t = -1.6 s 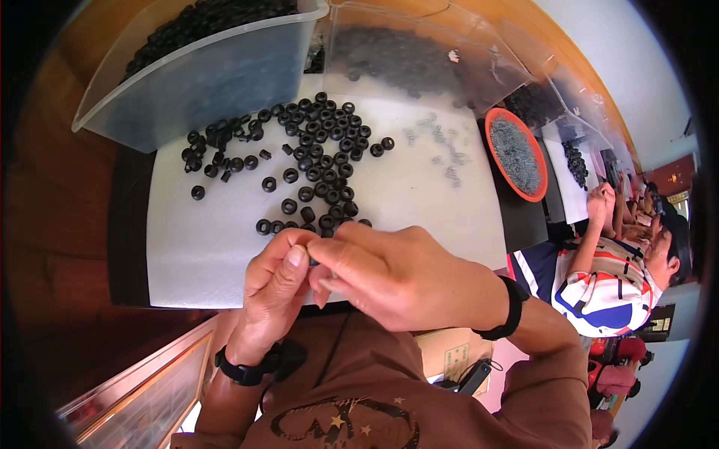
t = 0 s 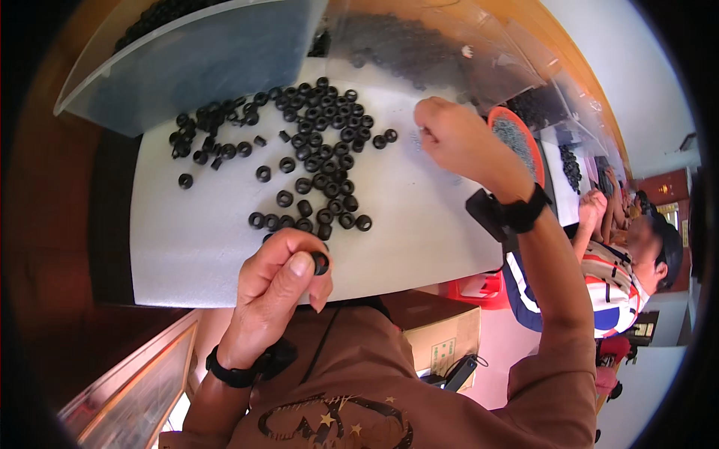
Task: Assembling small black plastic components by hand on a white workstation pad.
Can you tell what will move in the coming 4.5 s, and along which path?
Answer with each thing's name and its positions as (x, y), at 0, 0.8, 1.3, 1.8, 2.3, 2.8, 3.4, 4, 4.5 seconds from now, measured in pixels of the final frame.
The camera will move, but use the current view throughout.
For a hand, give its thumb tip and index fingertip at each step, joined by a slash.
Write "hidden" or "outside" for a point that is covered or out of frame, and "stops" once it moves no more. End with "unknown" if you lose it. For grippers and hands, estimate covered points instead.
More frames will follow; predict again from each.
black round plastic housing: (319, 263) (298, 247) (304, 251) (326, 266) (323, 268) (307, 264) (309, 271) (316, 279) (315, 283)
small black plastic plunger: (284, 137) (284, 137) (284, 137) (284, 137) (278, 124) (307, 235) (333, 269) (332, 282) (333, 288)
tiny metal spring: hidden (300, 244) (307, 248) (309, 252) (310, 257) (311, 261) (313, 268) hidden hidden
left hand: (302, 255)/(327, 262) (272, 237)/(308, 234) (279, 240)/(314, 245) (310, 254)/(327, 270) (309, 259)/(326, 270) (287, 250)/(315, 261) (287, 248)/(320, 270) (291, 256)/(328, 275) (294, 258)/(327, 282)
right hand: (429, 129)/(427, 124) (323, 249)/(307, 240) (350, 254)/(299, 208) (298, 135)/(293, 124) (287, 128)/(288, 118) (327, 237)/(309, 221) (341, 282)/(332, 259) (339, 294)/(338, 268) (339, 307)/(333, 280)

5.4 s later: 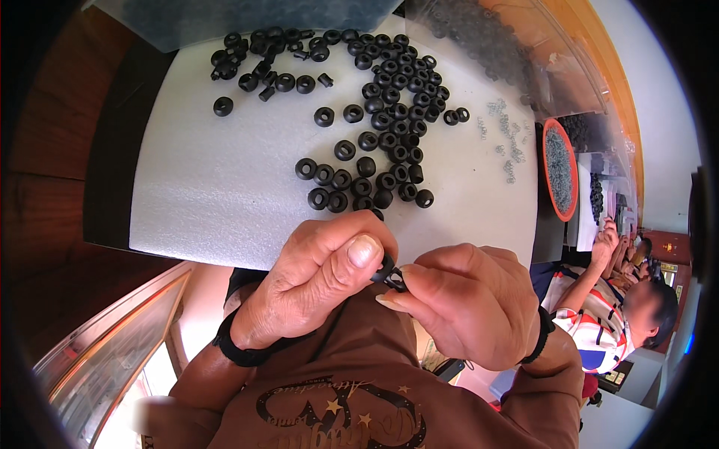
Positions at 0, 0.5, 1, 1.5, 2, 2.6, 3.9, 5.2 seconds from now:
black round plastic housing: (451, 117) (451, 117) (451, 117) (451, 117) (451, 117) (451, 117) (448, 120) (375, 237)
left hand: (380, 243)/(387, 267) (386, 247)/(382, 273) (390, 251)/(380, 275) (383, 234)/(383, 289) (370, 206)/(383, 260) (350, 213)/(370, 266) (381, 240)/(365, 284) (365, 220)/(388, 248)
right hand: (382, 301)/(410, 271) (386, 309)/(405, 273) (382, 314)/(395, 261) (381, 301)/(363, 230) (368, 277)/(356, 213) (372, 289)/(370, 231) (460, 129)/(457, 115) (497, 164)/(496, 148)

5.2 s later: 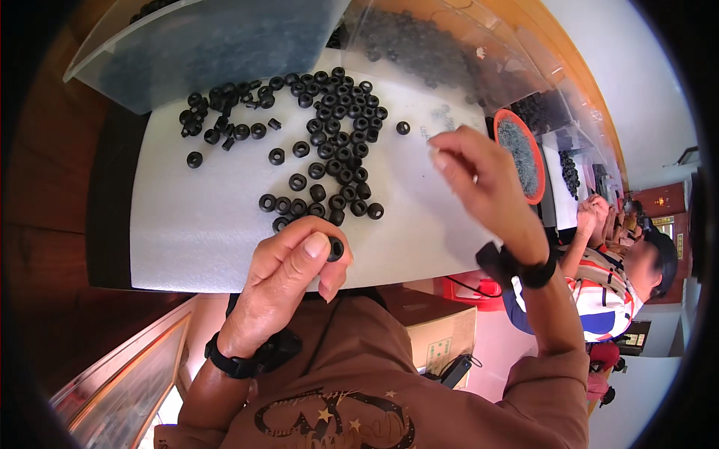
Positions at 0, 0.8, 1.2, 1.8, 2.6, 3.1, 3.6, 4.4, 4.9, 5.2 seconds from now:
black round plastic housing: (334, 248) (330, 241) (330, 240) (331, 241) (324, 240) (317, 246) (333, 241) (331, 247) (327, 237) (324, 231)
tiny metal spring: hidden hidden hidden hidden hidden hidden hidden hidden (436, 135) (332, 205)
left hand: (315, 233)/(346, 256) (316, 243)/(343, 228) (313, 241)/(341, 231) (312, 240)/(344, 236) (292, 225)/(339, 245) (278, 218)/(328, 257) (304, 225)/(343, 242) (314, 237)/(336, 248) (307, 230)/(335, 240) (296, 226)/(332, 229)
right hand: (438, 164)/(435, 150) (443, 142)/(434, 129) (453, 145)/(438, 128) (431, 141)/(440, 142) (434, 136)/(435, 133) (340, 257)/(316, 226) (343, 254)/(325, 229) (451, 144)/(438, 130) (441, 143)/(438, 137) (346, 218)/(338, 212)

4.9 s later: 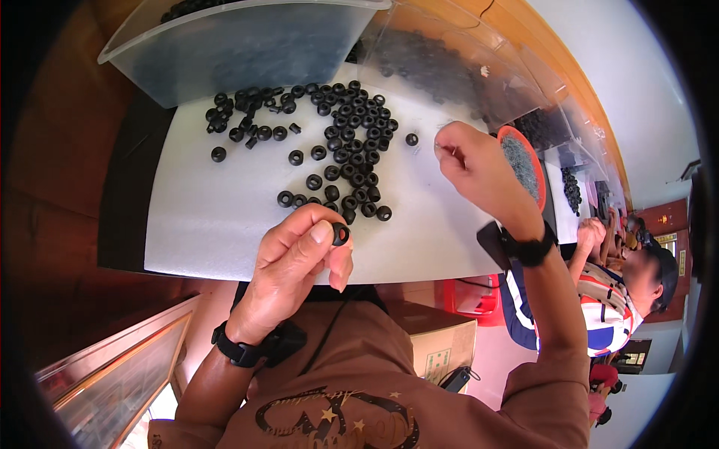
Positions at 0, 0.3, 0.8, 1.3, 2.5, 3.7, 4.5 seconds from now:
black round plastic housing: (338, 233) (335, 228) (317, 212) (311, 209) (314, 210) (312, 211) (334, 235)
tiny metal spring: (439, 147) (346, 200) (319, 195) (312, 195) hidden (312, 207) hidden
left hand: (321, 224)/(345, 236) (312, 219)/(344, 226) (290, 201)/(329, 212) (286, 197)/(324, 212) (291, 196)/(322, 215) (285, 199)/(324, 213) (320, 218)/(341, 246)
right hand: (444, 154)/(442, 148) (359, 212)/(352, 207) (331, 204)/(323, 197) (330, 210)/(313, 193) (327, 219)/(306, 197) (343, 237)/(313, 199) (313, 132)/(306, 124)

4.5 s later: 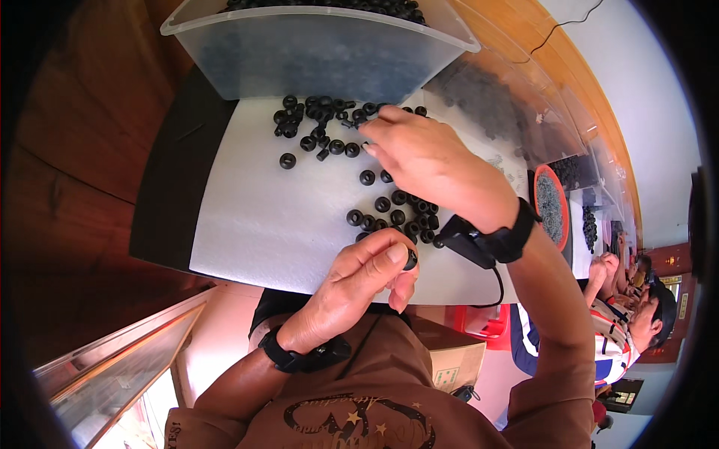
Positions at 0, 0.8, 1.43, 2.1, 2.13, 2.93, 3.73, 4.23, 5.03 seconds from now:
black round plastic housing: (409, 259) (404, 259) (413, 268) (415, 280) (415, 280) (414, 283) (403, 284) (404, 271) (414, 279)
small black plastic plunger: (366, 146) (402, 206) (437, 272) (431, 286) (430, 286) (425, 290) (414, 286) (419, 276) (423, 286)
left hand: (400, 243)/(412, 269) (391, 245)/(413, 262) (403, 249)/(417, 272) (410, 260)/(417, 286) (410, 260)/(417, 287) (410, 259)/(411, 290) (400, 254)/(409, 291) (397, 244)/(406, 282) (415, 253)/(408, 286)
right hand: (385, 154)/(379, 144) (432, 223)/(424, 210) (431, 287)/(440, 262) (424, 303)/(437, 275) (424, 304)/(437, 276) (417, 309)/(432, 280) (407, 308)/(394, 247) (404, 299)/(425, 266) (410, 313)/(428, 280)

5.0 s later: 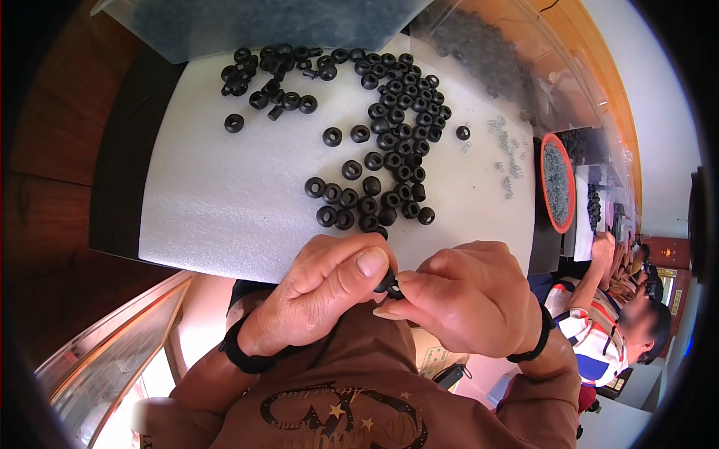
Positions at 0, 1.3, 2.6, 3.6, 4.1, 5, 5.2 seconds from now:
black round plastic housing: (384, 280) (382, 296) (604, 69) hidden hidden hidden hidden
black round plastic housing: (463, 132) (463, 132) (463, 132) (465, 137) (427, 243) (394, 266) (390, 264)
tiny metal spring: hidden hidden hidden hidden (502, 161) (458, 179) (448, 183)
left hand: (383, 250)/(380, 283) (382, 261)/(378, 311) (378, 265)/(352, 307) (383, 260)/(353, 301) (393, 257)/(392, 260) (376, 251)/(399, 252) (368, 249)/(398, 252)
right hand: (382, 317)/(402, 284) (384, 316)/(365, 256) (598, 87)/(600, 70) (465, 147)/(467, 134) (427, 254)/(428, 226) (476, 171)/(471, 158) (466, 199)/(452, 186)

